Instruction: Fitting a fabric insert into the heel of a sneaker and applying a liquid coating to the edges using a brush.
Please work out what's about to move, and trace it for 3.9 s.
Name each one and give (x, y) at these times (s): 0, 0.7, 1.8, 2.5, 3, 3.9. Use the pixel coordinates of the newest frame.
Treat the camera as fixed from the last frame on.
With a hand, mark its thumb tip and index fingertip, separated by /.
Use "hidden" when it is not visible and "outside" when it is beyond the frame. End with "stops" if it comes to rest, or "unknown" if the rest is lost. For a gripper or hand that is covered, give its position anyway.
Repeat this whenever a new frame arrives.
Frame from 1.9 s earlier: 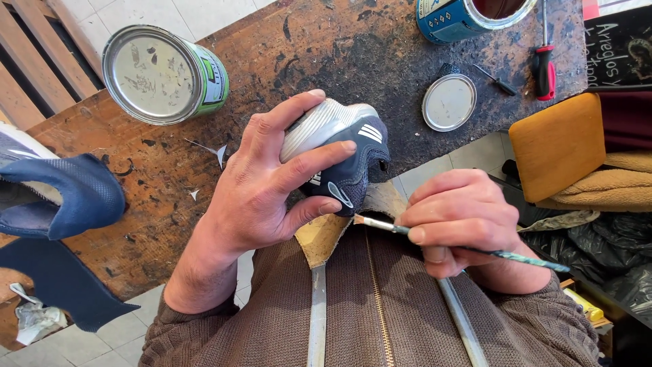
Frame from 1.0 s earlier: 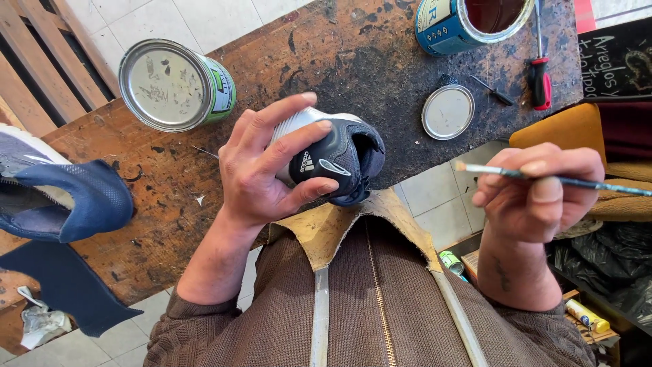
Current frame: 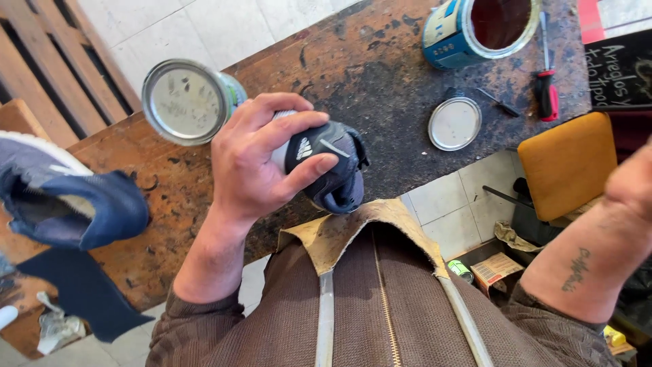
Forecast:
navy Adidas sneaker with white sole: (326, 163) (331, 150) (324, 151) stops
thin green-handled paintbrush: (578, 92) (537, 5) (511, 227) (456, 194) (463, 195) (456, 215)
left hand: (332, 158)/(322, 119) (330, 156)/(323, 115) (344, 156)/(328, 116) (344, 159)/(329, 118) stops
right hand: outside/(642, 110) (514, 1)/(518, 3) (491, 238)/(508, 217) (434, 194)/(431, 180) (446, 197)/(441, 186) (434, 229)/(432, 203)

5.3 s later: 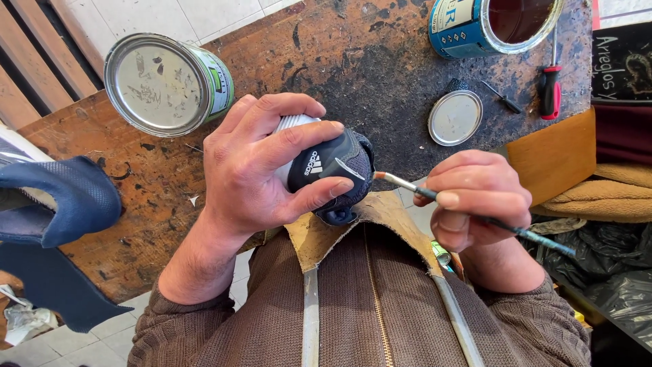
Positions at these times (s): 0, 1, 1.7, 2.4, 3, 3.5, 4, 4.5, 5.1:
navy Adidas sneaker with white sole: (328, 166) (332, 163) (332, 163) (336, 166) (353, 192) (340, 183) (318, 183) (345, 182) (374, 150)
thin green-handled paintbrush: (475, 214) (464, 238) (427, 258) (477, 213) (521, 187) (384, 163) (381, 161) (443, 171) (651, 67)
left hand: (350, 181)/(336, 127) (355, 174)/(337, 122) (356, 173)/(339, 121) (355, 178)/(341, 125) (351, 182)/(354, 155) (348, 159)/(351, 149) (324, 245)/(325, 159) (331, 178)/(324, 121) (358, 133)/(363, 83)
right hand: (453, 211)/(444, 202) (441, 234)/(451, 220) (402, 259)/(406, 237) (451, 204)/(443, 195) (510, 196)/(502, 170) (346, 213)/(372, 148) (350, 201)/(362, 149) (423, 198)/(419, 156) outside/(636, 59)

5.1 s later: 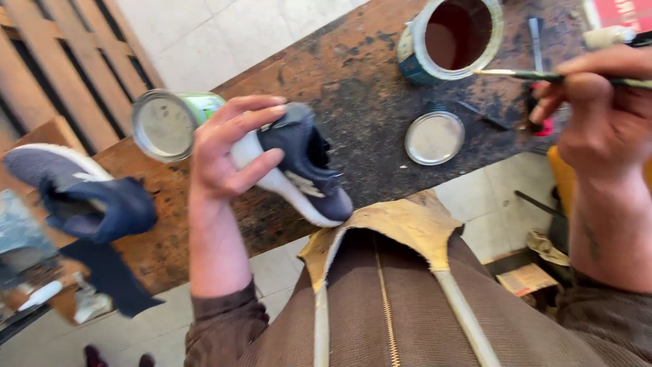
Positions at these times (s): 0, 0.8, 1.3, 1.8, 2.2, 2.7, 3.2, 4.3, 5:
navy Adidas sneaker with white sole: (295, 165) (279, 167) (259, 165) (245, 170) stops
thin green-handled paintbrush: (576, 79) (498, 11) (491, 88) (482, 171) (357, 154) (358, 168) (358, 168) (352, 134) (344, 129)
left hand: (280, 152)/(279, 112) (253, 173)/(243, 139) (252, 164)/(242, 130) (244, 163)/(236, 133) (245, 166)/(236, 136) (245, 167)/(238, 138) (247, 168)/(238, 138) stops
right hand: (579, 66)/(562, 71) (474, 7)/(484, 13) unknown

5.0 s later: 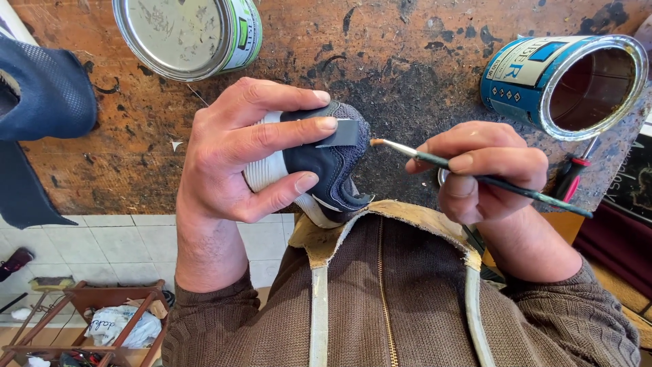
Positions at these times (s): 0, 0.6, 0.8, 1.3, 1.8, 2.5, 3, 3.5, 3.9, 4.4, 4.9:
navy Adidas sneaker with white sole: (316, 161) (318, 161) (318, 161) (320, 162) (319, 162) (314, 163) (317, 151) (320, 125) (316, 149) (332, 153) (364, 179)
thin green-handled paintbrush: (481, 177) (487, 174) (494, 144) (498, 113) (474, 173) (461, 231) (568, 203) (624, 139) outside (647, 96) (636, 143)
left hand: (315, 169)/(326, 127) (316, 169)/(328, 128) (317, 170)/(329, 127) (316, 170)/(329, 129) (319, 171)/(329, 128) (318, 169)/(328, 128) (323, 172)/(296, 84) (300, 116)/(277, 58) (293, 124)/(300, 78) (324, 146)/(322, 79) (357, 191)/(332, 78)
right hand: (456, 180)/(458, 169) (464, 168)/(455, 162) (474, 145)/(481, 133) (477, 111)/(476, 103) (450, 174)/(442, 167) (420, 224)/(423, 211) (613, 228)/(588, 200) unknown

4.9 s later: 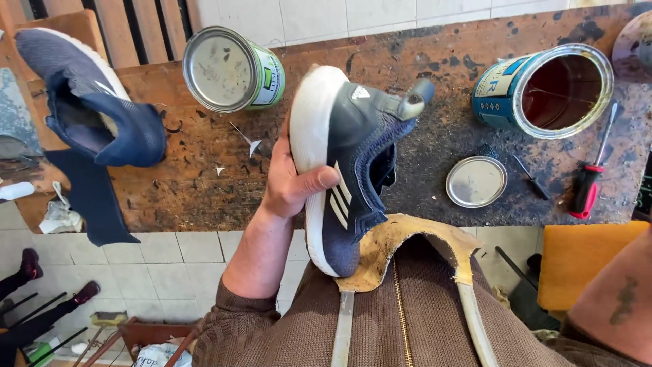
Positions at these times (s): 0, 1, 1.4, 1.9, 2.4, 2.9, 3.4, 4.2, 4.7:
navy Adidas sneaker with white sole: (348, 168) (357, 200) (363, 201) (362, 201) (359, 200) (362, 200) stops
thin green-handled paintbrush: (603, 132) (531, 261) (540, 267) (544, 272) (550, 268) (546, 253) (541, 281) (547, 279) (548, 267)
left hand: (343, 177)/(320, 95) (348, 218)/(312, 108) (352, 220)/(319, 107) (351, 221)/(318, 110) (347, 220)/(314, 108) (349, 222)/(318, 108) (354, 225)/(322, 111) stops

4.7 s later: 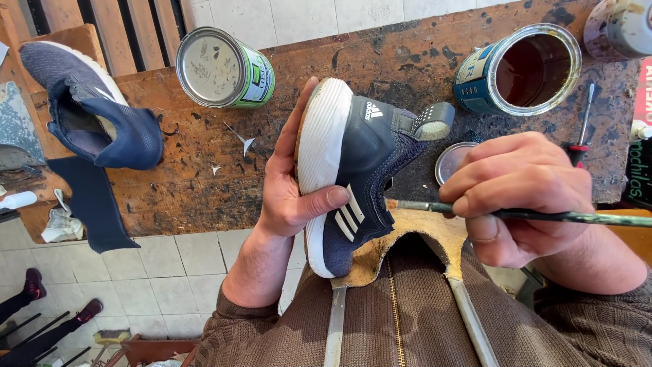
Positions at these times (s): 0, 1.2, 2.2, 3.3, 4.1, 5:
navy Adidas sneaker with white sole: (352, 175) (350, 174) (326, 182) (351, 182) stops
thin green-handled paintbrush: (522, 213) (535, 208) (579, 69) hidden (488, 227) (492, 203)
left hand: (343, 195)/(308, 92) (339, 189)/(307, 91) (315, 181)/(326, 157) (337, 184)/(349, 136) (335, 194)/(345, 136) (337, 193)/(343, 136)
right hand: (473, 209)/(462, 203) (492, 188)/(484, 188) (550, 65)/(552, 65) (651, 169)/(622, 196) (455, 223)/(450, 221) (458, 202)/(448, 197)

